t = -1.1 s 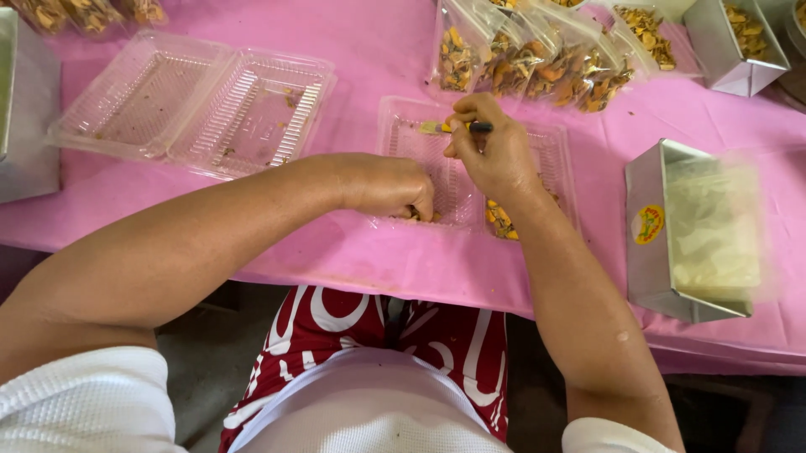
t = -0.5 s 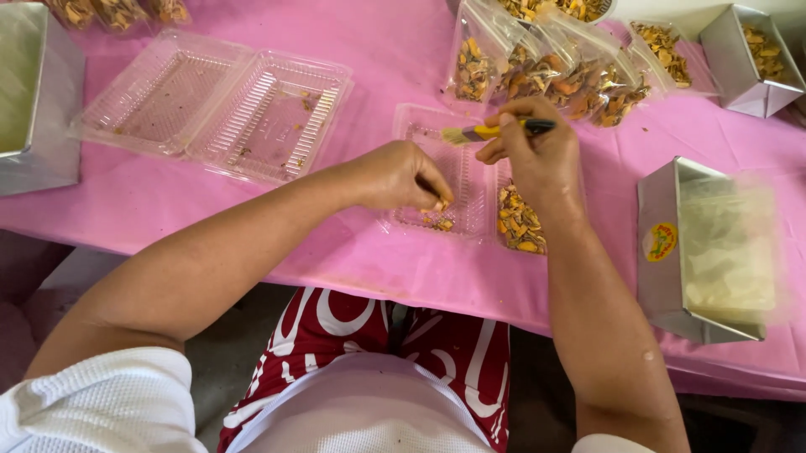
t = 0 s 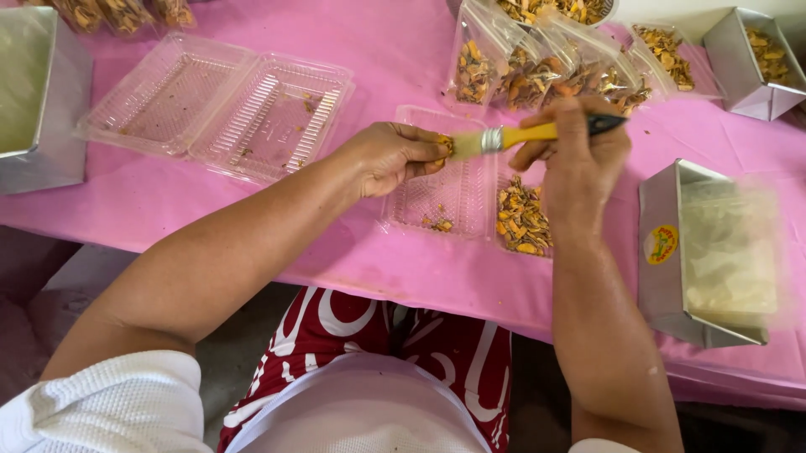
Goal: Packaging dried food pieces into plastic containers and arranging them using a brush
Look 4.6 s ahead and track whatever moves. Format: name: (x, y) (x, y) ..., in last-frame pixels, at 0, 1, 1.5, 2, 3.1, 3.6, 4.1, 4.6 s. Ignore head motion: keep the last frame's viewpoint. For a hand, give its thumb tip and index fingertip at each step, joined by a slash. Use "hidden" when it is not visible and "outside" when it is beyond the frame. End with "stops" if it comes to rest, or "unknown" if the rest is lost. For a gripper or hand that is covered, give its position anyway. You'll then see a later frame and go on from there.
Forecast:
yellow-handled brush: (531, 133) (597, 116) (580, 121) (490, 145) (481, 147) (483, 150) (535, 129) (532, 145)
small dried orange food piece: (445, 145) (531, 181) hidden hidden hidden hidden hidden hidden
small dried orange food piece: hidden hidden hidden hidden hidden hidden (442, 179) (441, 147)
left hand: (445, 154)/(443, 143) (524, 186)/(543, 180) (447, 190)/(471, 195) (428, 225)/(430, 229) (439, 244)/(444, 250) (411, 237)/(409, 238) (438, 189)/(445, 176) (439, 154)/(439, 144)
right hand: (567, 103)/(553, 115) (636, 89)/(623, 101) (606, 91)/(594, 107) (503, 121)/(493, 131) (491, 128)/(486, 135) (496, 127)/(489, 135) (569, 106)/(560, 109) (563, 108)/(551, 122)

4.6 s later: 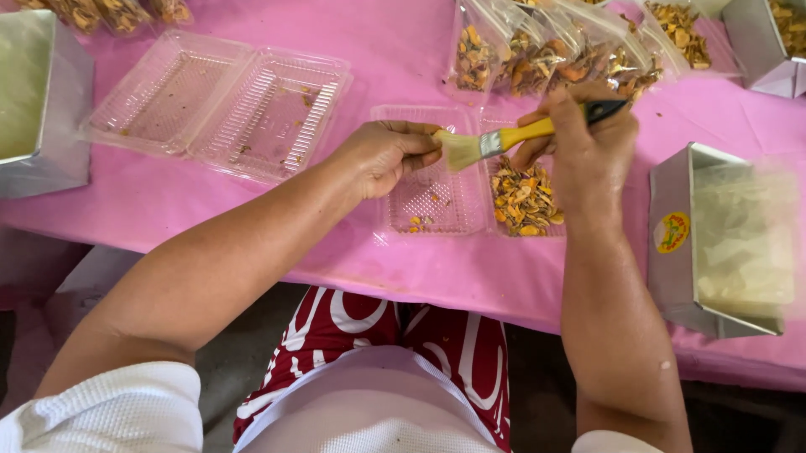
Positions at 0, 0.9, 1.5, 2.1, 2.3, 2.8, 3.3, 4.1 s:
yellow-handled brush: (531, 131) (550, 118) (524, 125) (571, 109) (568, 111) (468, 139) (429, 169) (386, 187)
clear clamshell container with dried pieces: (479, 174) (479, 174) (484, 178) (483, 176) (477, 192) (462, 172) (469, 172) (483, 181)
left hand: (437, 143)/(438, 133) (425, 209)/(447, 212) (422, 248)/(426, 249) (528, 245)/(512, 233) (489, 273)/(496, 255) (472, 249)/(488, 241) (472, 251)/(486, 246) (481, 265)/(502, 250)
right hand: (563, 91)/(551, 106) (567, 90)/(559, 104) (543, 100)/(533, 110) (599, 78)/(588, 89) (594, 83)/(585, 90) (478, 155)/(468, 144) (424, 199)/(405, 177) (703, 196)/(739, 182)

